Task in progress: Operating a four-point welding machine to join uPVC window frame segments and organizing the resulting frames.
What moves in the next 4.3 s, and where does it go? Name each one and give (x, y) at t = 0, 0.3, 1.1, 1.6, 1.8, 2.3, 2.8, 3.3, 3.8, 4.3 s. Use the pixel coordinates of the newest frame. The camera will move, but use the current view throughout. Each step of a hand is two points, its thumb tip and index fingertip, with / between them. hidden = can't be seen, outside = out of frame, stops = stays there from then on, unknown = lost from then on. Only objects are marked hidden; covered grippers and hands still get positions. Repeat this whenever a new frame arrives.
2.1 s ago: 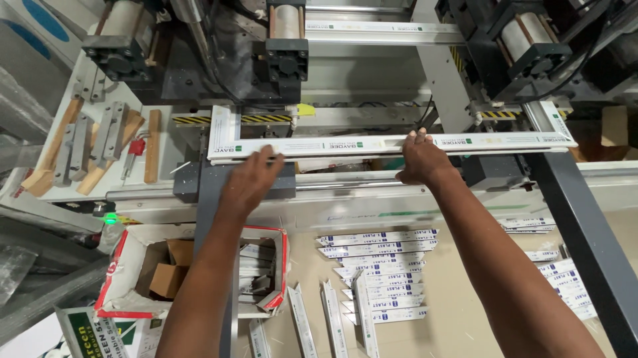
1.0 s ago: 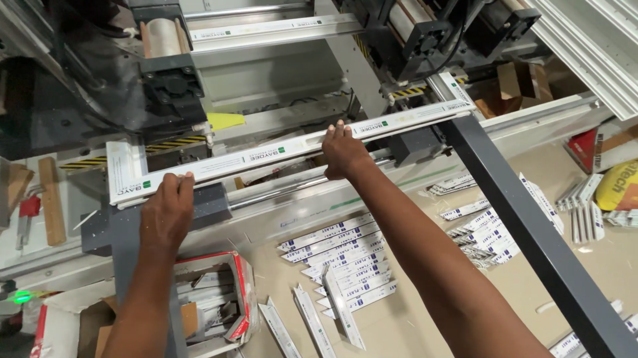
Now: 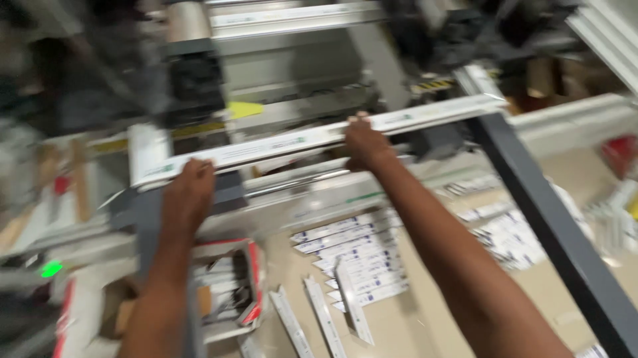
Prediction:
white uPVC window frame: (304, 78) (316, 80) (316, 79) (316, 78) (315, 78) (315, 79) (310, 75) (316, 75) (318, 72) (321, 76)
left hand: (212, 175)/(210, 169) (222, 187)/(239, 166) (207, 177)/(213, 159) (208, 177)/(218, 159) (208, 176)/(216, 159) (219, 194)/(219, 165) (216, 186)/(205, 176) (226, 190)/(222, 173) (226, 191)/(222, 168) (228, 192)/(220, 168)
right hand: (350, 169)/(351, 139) (350, 169)/(354, 118) (349, 170)/(356, 118) (350, 170)/(356, 117) (349, 170)/(356, 118) (349, 170)/(357, 124) (340, 168)/(352, 115) stops

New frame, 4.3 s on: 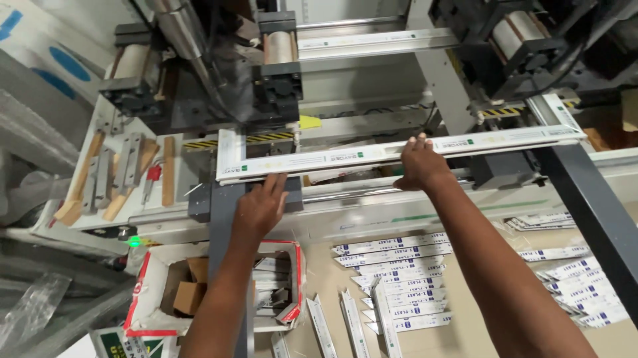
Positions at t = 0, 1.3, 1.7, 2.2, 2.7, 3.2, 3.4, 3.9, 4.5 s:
left hand: (285, 195)/(281, 173) (246, 172)/(214, 166) (227, 169)/(205, 173) (215, 164)/(211, 174) (235, 165)/(219, 173) (223, 167)/(216, 170) (222, 166)/(216, 169) (235, 164)/(220, 165) (219, 166)/(218, 167)

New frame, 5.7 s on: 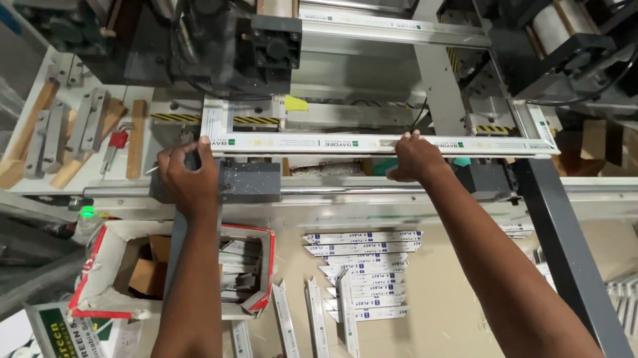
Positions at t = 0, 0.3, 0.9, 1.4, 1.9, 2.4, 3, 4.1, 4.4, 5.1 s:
white uPVC window frame: (369, 85) (370, 85) (377, 84) (370, 83) (368, 83) (368, 82) (372, 80) (375, 81) (379, 83) (381, 111)
left hand: (204, 140)/(197, 151) (210, 141)/(199, 151) (227, 144)/(200, 145) (230, 144)/(200, 143) (230, 144)/(201, 148) (231, 145)/(197, 151) (231, 144)/(198, 143) (235, 144)/(203, 130) (236, 143)/(206, 135) (208, 189)/(202, 179)
right hand: (392, 178)/(405, 145) (393, 178)/(409, 145) (392, 176)/(416, 130) (391, 177)/(416, 133) (392, 176)/(416, 133) (391, 177)/(417, 130) (390, 174)/(415, 133) (361, 159)/(372, 121) (366, 157)/(364, 130) (381, 183)/(376, 158)

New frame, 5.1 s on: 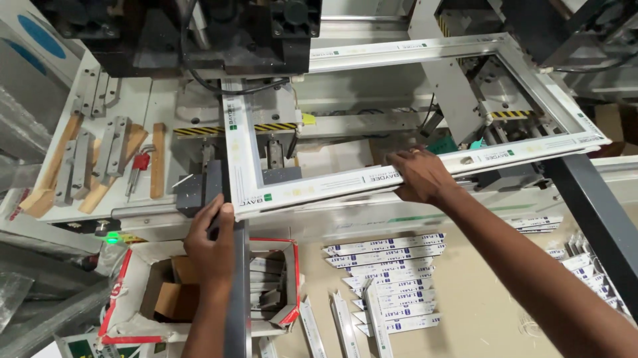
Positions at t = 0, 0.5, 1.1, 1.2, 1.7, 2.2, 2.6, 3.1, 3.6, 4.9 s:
white uPVC window frame: (394, 115) (392, 107) (379, 216) (370, 240) (421, 301) outside outside hidden outside outside
left hand: (230, 207)/(223, 198) (237, 164)/(223, 147) (164, 291)/(185, 269) (196, 273)/(206, 268) (240, 322)/(207, 287) (395, 344)/(367, 291) outside outside outside outside
right hand: (399, 187)/(392, 163) (394, 168)/(388, 149) (407, 283)/(398, 264) (415, 307)/(404, 287) outside/(452, 357) outside outside outside outside outside

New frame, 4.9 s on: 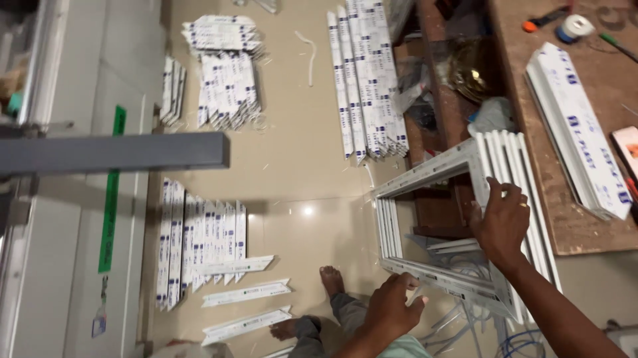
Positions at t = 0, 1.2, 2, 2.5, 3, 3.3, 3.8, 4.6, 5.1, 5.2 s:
white uPVC window frame: (444, 224) (388, 266) hidden hidden hidden hidden hidden hidden hidden hidden
left hand: (426, 300)/(416, 285) (310, 304)/(298, 302) (231, 140)/(230, 157) unknown
right hand: (473, 205)/(491, 180) (253, 274)/(241, 258) (275, 193)/(261, 191) (297, 93)/(287, 84) (336, 26)/(333, 22) outside outside outside outside outside

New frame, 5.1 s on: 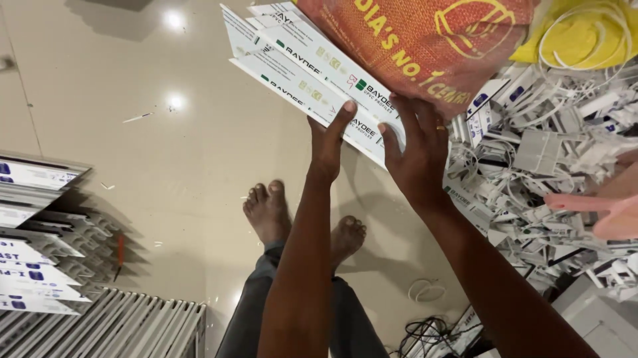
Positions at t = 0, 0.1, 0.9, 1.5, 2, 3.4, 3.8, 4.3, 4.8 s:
bundle of white uPVC profiles: (367, 97) (361, 98) (326, 85) (326, 84) (335, 80) (336, 186) (333, 213) (294, 257) (100, 328)
pair of white mitred uPVC profiles: (400, 80) (400, 80) (400, 80) (400, 80) (400, 80) (400, 89) (396, 119) (361, 137) (133, 128)
white mitred uPVC profile: (349, 124) (344, 127) (316, 182) (318, 184) (328, 185) (347, 170) stops
left hand: (348, 106)/(338, 87) (342, 114)/(331, 94) (298, 168)/(294, 164) (299, 175)/(298, 165) (302, 170)/(288, 152) (276, 166)/(319, 148) (259, 226)/(307, 186) outside/(223, 256) outside
right hand: (381, 126)/(396, 96) (375, 132)/(388, 101) (320, 154)/(331, 83) (332, 138)/(316, 82) (333, 144)/(309, 103) (431, 134)/(449, 95) (458, 193)/(466, 150) (485, 181)/(456, 164) (56, 335)/(94, 207)

